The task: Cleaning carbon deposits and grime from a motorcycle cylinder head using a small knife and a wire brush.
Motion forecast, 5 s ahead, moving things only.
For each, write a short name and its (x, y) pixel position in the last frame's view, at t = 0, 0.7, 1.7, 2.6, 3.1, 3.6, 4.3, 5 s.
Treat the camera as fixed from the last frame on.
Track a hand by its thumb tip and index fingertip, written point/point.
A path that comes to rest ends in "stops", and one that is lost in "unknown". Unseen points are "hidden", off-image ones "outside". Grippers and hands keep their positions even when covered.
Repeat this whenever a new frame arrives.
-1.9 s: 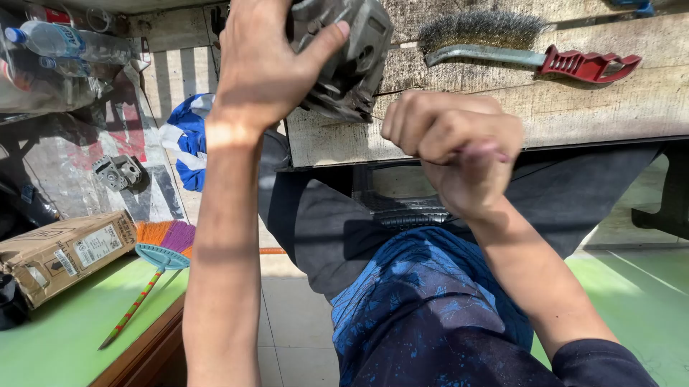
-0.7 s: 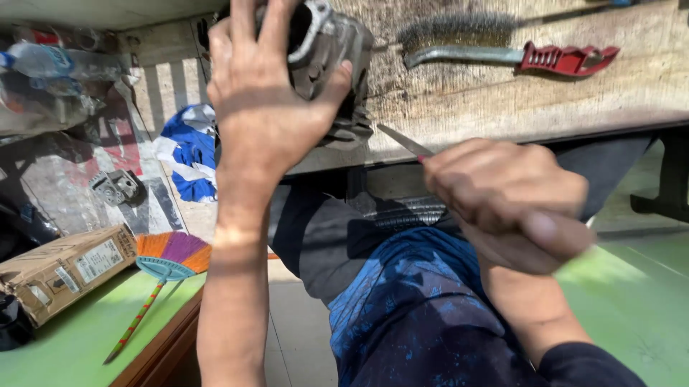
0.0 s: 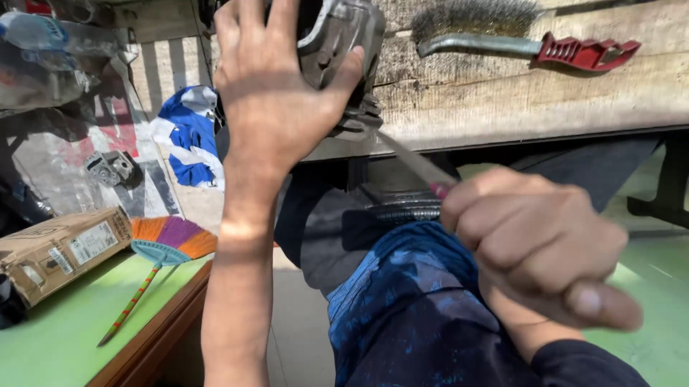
grey metal cylinder head: (328, 65) (315, 61) (321, 65) (322, 61) (325, 55) (328, 50) (352, 51) (365, 61)
small knife with dark red handle: (441, 188) (387, 159) (393, 183) (515, 133) (450, 171) (454, 187) (474, 156) (451, 90)
left hand: (358, 53)/outside (348, 61)/outside (349, 69)/outside (350, 50)/outside unknown
right hand: (577, 304)/(549, 304) (438, 213)/(445, 222) (455, 268)/(458, 272) (671, 123)/(591, 114) (492, 170)/(492, 147) (462, 216)/(446, 194) (472, 177)/(470, 154) (473, 113)/(445, 80)

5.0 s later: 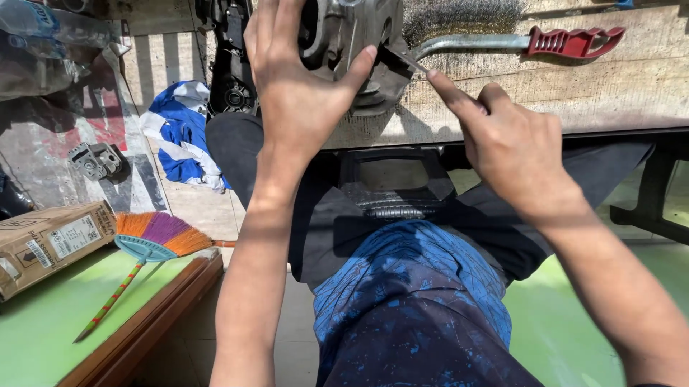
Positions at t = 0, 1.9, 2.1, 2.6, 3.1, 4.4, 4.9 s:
grey metal cylinder head: (353, 48) (361, 42) (363, 57) (350, 79) (343, 61) hidden hidden
small knife with dark red handle: (439, 80) (471, 89) (489, 97) (488, 120) (471, 164) (442, 153) (411, 132)
left hand: (368, 53)/outside (382, 11)/outside (372, 41)/outside (381, 126)/(306, 66) (349, 129)/(272, 18) unknown
right hand: (461, 103)/(433, 70) (493, 103)/(444, 68) (500, 105)/(503, 67) (481, 132)/(480, 112) (466, 174)/(463, 159) (440, 159)/(437, 142) (415, 135)/(403, 120)

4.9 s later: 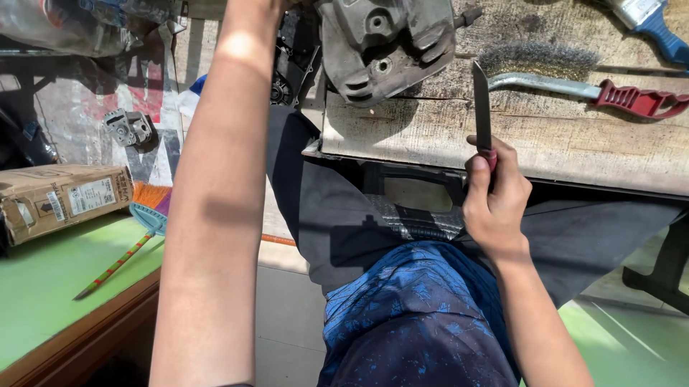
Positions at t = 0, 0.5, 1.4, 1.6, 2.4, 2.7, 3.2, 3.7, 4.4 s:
grey metal cylinder head: hidden (389, 44) (416, 54) (412, 60) (400, 57) (399, 55) (406, 56) (397, 69) (389, 74)
small knife with dark red handle: (484, 148) (502, 94) (536, 107) (534, 111) (537, 117) (540, 104) stops
wire brush with red handle: (584, 89) (584, 89) (584, 89) (584, 89) (584, 89) (576, 86) (640, 77) (543, 146) (527, 170)
right hand: (477, 153)/(468, 136) (491, 102)/(467, 94) (494, 129)/(470, 129) (504, 132)/(486, 134) (531, 130)/(552, 104) (606, 112)/(622, 68) (644, 130)/(644, 123) (547, 204)/(541, 206) (559, 224)/(561, 182)

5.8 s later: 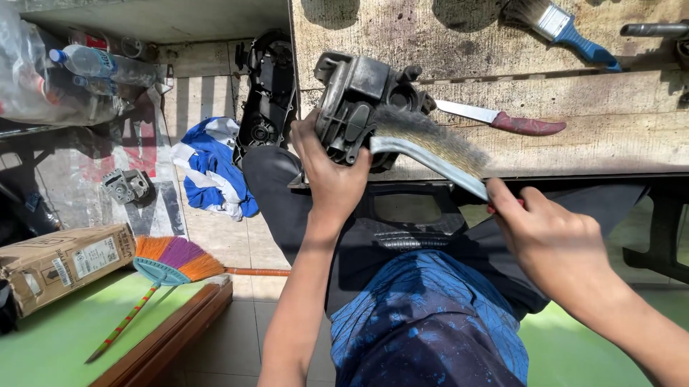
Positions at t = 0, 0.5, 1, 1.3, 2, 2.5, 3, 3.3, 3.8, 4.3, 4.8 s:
grey metal cylinder head: (366, 111) (363, 109) (361, 111) (364, 98) (365, 110) (363, 111) (360, 101) (365, 97) (390, 105) (356, 95) (383, 106)
small knife with dark red handle: (498, 119) (498, 119) (498, 119) (498, 119) (498, 119) (498, 119) (498, 119) (498, 119) (514, 119) (485, 111) (438, 104)
wire brush with red handle: (458, 174) (455, 136) (446, 161) (445, 151) (482, 166) (470, 148) (570, 100) (561, 71) (545, 93) stops
left hand: (365, 147)/(322, 114) (365, 139)/(321, 111) (364, 143)/(322, 115) (365, 137)/(319, 110) (369, 139)/(323, 112) (375, 138)/(331, 112) (360, 131)/(319, 104) (351, 128)/(337, 71) (355, 107)/(398, 44) (352, 52)/(378, 20) (407, 27)/(376, 13)
right hand: (500, 198)/(495, 174) (467, 184)/(475, 155) (472, 196)/(484, 161) (473, 185)/(486, 152) (511, 200)/(518, 171) (501, 184)/(511, 155) (577, 149)/(610, 126) (566, 96)/(601, 83) (524, 136)/(535, 122) (473, 132)/(477, 129) (422, 133)/(425, 129)

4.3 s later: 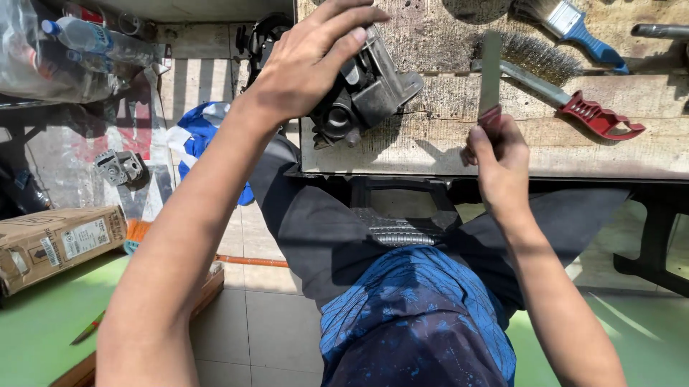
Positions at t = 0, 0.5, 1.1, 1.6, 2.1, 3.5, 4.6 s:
grey metal cylinder head: (357, 88) (384, 101) (416, 80) (403, 88) (414, 99) stops
small knife with dark red handle: (490, 110) (440, 100) (479, 55) (499, 102) (488, 165) (465, 181) (433, 181)
left hand: (355, 43)/(383, 11) (413, 20)/(380, 5) outside/(414, 28) (410, 33)/(405, 39) (421, 46)/(415, 50) (421, 46)/(414, 51) (419, 48)/(419, 43)
right hand: (474, 131)/(478, 128) (422, 130)/(426, 126) (453, 96)/(453, 68) (486, 129)/(482, 122) (513, 193)/(484, 162) (499, 218)/(469, 172) (464, 207)/(442, 164)

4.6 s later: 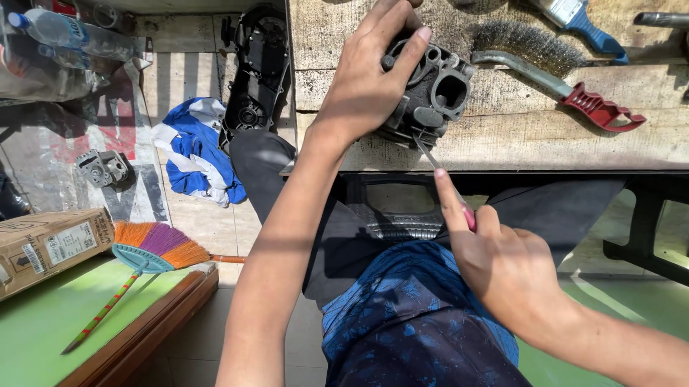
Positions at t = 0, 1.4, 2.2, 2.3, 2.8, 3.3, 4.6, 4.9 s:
grey metal cylinder head: (422, 92) (439, 102) (436, 99) (438, 105) (436, 99) (433, 95) (433, 94) (427, 97)
small knife with dark red handle: (450, 185) (473, 193) (464, 174) (469, 178) (472, 183) (479, 175) (472, 185) (471, 156)
left hand: (427, 34)/(424, 28) (437, 58)/(442, 44) (429, 57)/(442, 35) (430, 59)/(442, 39) (430, 55)/(437, 47) (431, 51)/(433, 46) (423, 49)/(434, 33) (416, 48)/(430, 37)
right hand: (472, 204)/(449, 160) (501, 216)/(456, 158) (478, 200)/(446, 152) (481, 195)/(451, 150) (504, 222)/(471, 157) (513, 210)/(486, 152) (499, 198)/(466, 146) (497, 183)/(465, 132)

